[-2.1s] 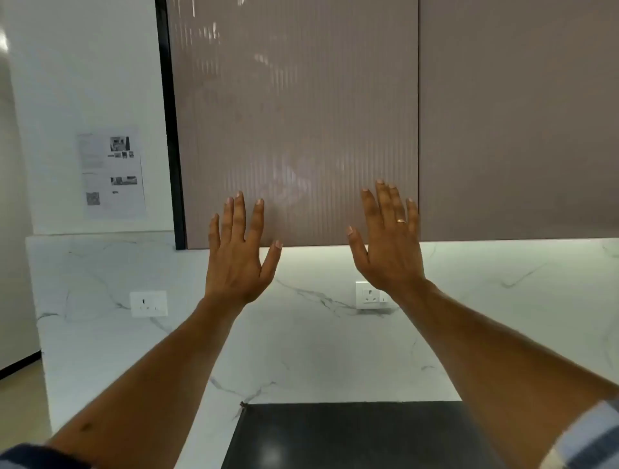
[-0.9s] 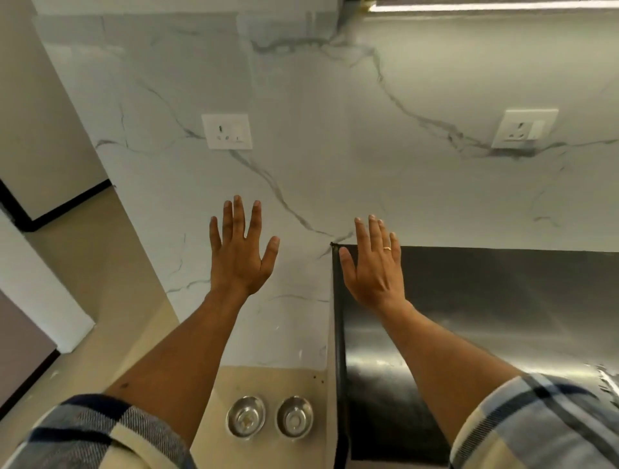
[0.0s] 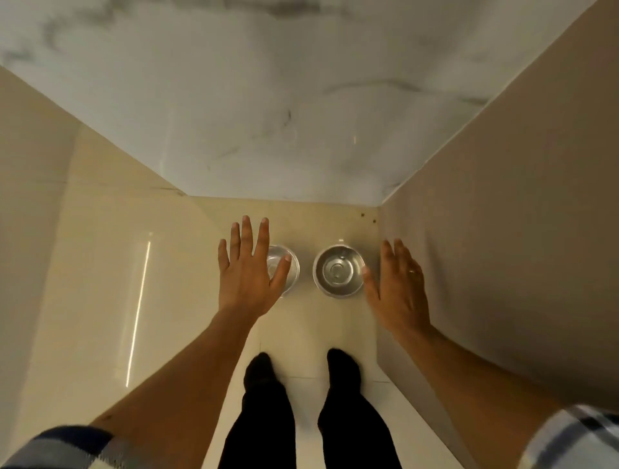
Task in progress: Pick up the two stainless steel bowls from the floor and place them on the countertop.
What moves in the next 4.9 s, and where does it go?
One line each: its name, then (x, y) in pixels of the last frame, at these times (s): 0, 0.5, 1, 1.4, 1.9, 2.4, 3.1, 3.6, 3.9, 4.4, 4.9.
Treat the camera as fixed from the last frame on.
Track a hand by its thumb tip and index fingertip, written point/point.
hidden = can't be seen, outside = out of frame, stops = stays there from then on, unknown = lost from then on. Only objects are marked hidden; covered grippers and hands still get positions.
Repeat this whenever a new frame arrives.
stainless steel bowl: (280, 268) (280, 268) (277, 266) (269, 235) (191, 111) hidden hidden hidden hidden hidden hidden
stainless steel bowl: (339, 271) (339, 271) (340, 267) (362, 240) (515, 159) hidden hidden hidden hidden hidden hidden
left hand: (286, 256)/(261, 219) (264, 264)/(243, 249) (264, 284)/(258, 279) (265, 265)/(253, 252) (199, 224)/(159, 146) unknown
right hand: (366, 267)/(386, 241) (355, 276)/(378, 272) (349, 289)/(357, 275) (361, 264)/(379, 249) (505, 240)/(554, 175) unknown

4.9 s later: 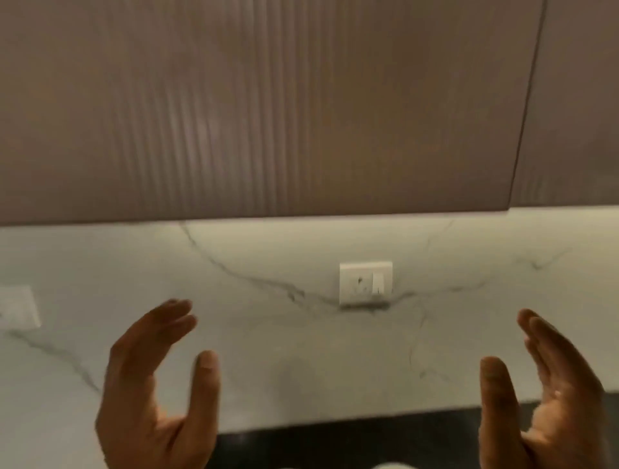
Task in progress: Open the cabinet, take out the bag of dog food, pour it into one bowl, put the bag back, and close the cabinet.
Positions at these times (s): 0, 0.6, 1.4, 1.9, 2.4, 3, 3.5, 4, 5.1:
brown cabinet door: (266, 106) outside hidden hidden hidden hidden hidden hidden hidden
red dog food bag: hidden hidden hidden outside outside outside (86, 21) (87, 1) (197, 85)
left hand: (213, 345)/(200, 314) (281, 225)/(317, 134) unknown
right hand: (490, 358)/(526, 315) (438, 211)/(471, 129) unknown

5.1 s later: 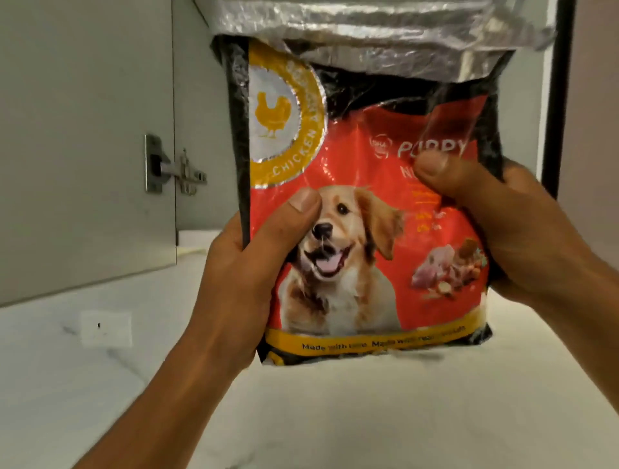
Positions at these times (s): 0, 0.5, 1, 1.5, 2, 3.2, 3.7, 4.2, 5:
red dog food bag: (368, 189) (391, 455) outside outside outside outside outside outside outside
left hand: (322, 208)/(321, 217) outside/(333, 445) outside outside outside outside outside outside outside
right hand: (406, 177)/(401, 162) outside/(413, 433) outside outside outside outside outside outside outside

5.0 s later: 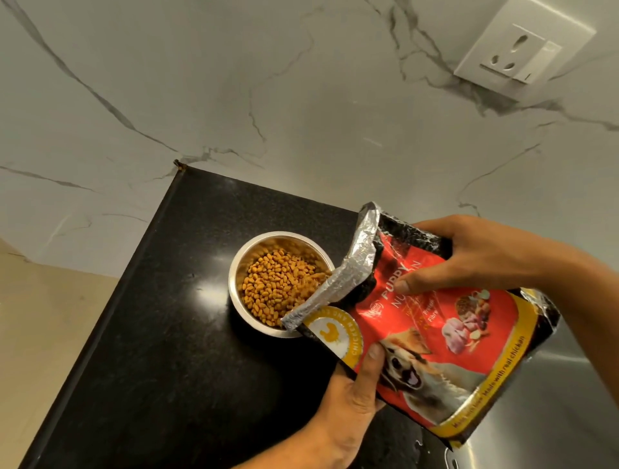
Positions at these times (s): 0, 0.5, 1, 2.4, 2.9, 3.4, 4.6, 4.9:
red dog food bag: (421, 319) (418, 318) (397, 320) hidden hidden hidden hidden hidden
left hand: (407, 368)/(383, 331) (392, 350)/(370, 319) (365, 315)/(348, 295) unknown
right hand: (396, 282)/(385, 256) (405, 280)/(397, 255) (436, 299)/(432, 265) unknown

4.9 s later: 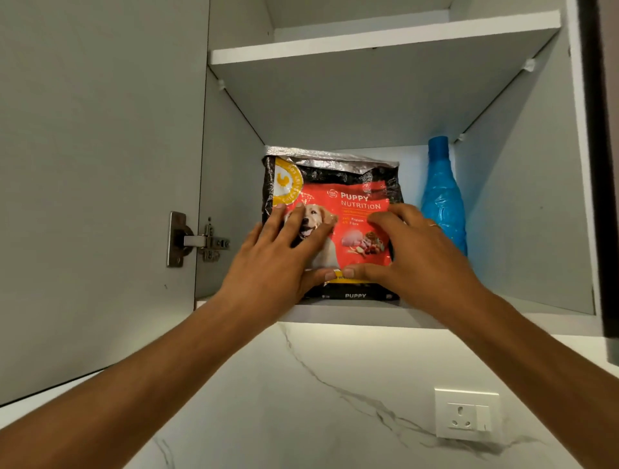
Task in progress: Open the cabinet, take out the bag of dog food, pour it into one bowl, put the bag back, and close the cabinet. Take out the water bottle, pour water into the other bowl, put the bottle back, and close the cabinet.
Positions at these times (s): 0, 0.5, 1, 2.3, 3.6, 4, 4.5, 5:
red dog food bag: (332, 224) (318, 235) (317, 234) (311, 223) (311, 223) (311, 223) hidden hidden
blue water bottle: (444, 208) (444, 208) (444, 208) (451, 215) (509, 167) outside outside outside
left hand: (338, 267)/(328, 211) (303, 276)/(313, 233) (314, 259)/(317, 226) (461, 181)/(436, 179) (542, 99)/(476, 101) outside/(586, 192) outside outside
right hand: (342, 269)/(366, 214) (330, 278)/(329, 232) (320, 264)/(334, 216) (411, 222)/(445, 217) (436, 189)/(486, 169) (530, 341)/(594, 308) outside outside

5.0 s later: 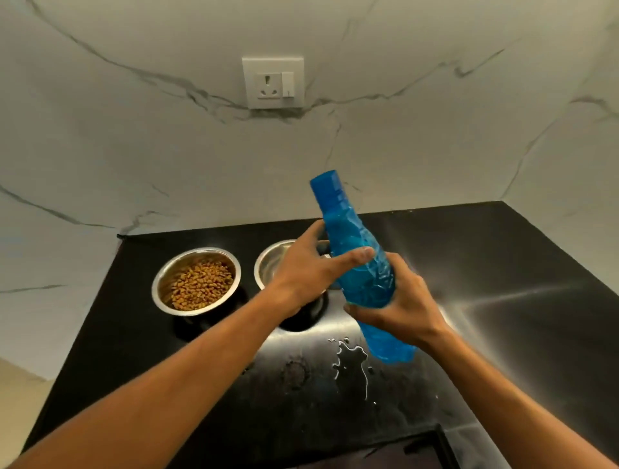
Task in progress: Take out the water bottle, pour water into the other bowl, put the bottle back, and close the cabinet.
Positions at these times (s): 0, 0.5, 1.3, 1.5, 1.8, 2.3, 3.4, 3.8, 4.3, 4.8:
blue water bottle: (364, 271) (365, 300) (373, 324) (372, 323) (373, 322) (375, 319) (377, 318) (377, 317) (362, 306) (325, 228)
left hand: (369, 250)/(349, 221) (351, 274)/(347, 264) (349, 293)/(355, 296) (347, 292)/(353, 295) (347, 293)/(353, 297) (349, 291)/(355, 294) (349, 289)/(356, 291) (350, 288)/(357, 290) (342, 274)/(348, 278) (319, 191)/(320, 184)
right hand: (351, 309)/(368, 262) (356, 328)/(366, 287) (360, 340)/(373, 308) (359, 340)/(371, 308) (359, 340)/(372, 306) (361, 338)/(374, 304) (363, 336)/(376, 300) (363, 336)/(376, 302) (348, 326)/(367, 296) (295, 253)/(325, 219)

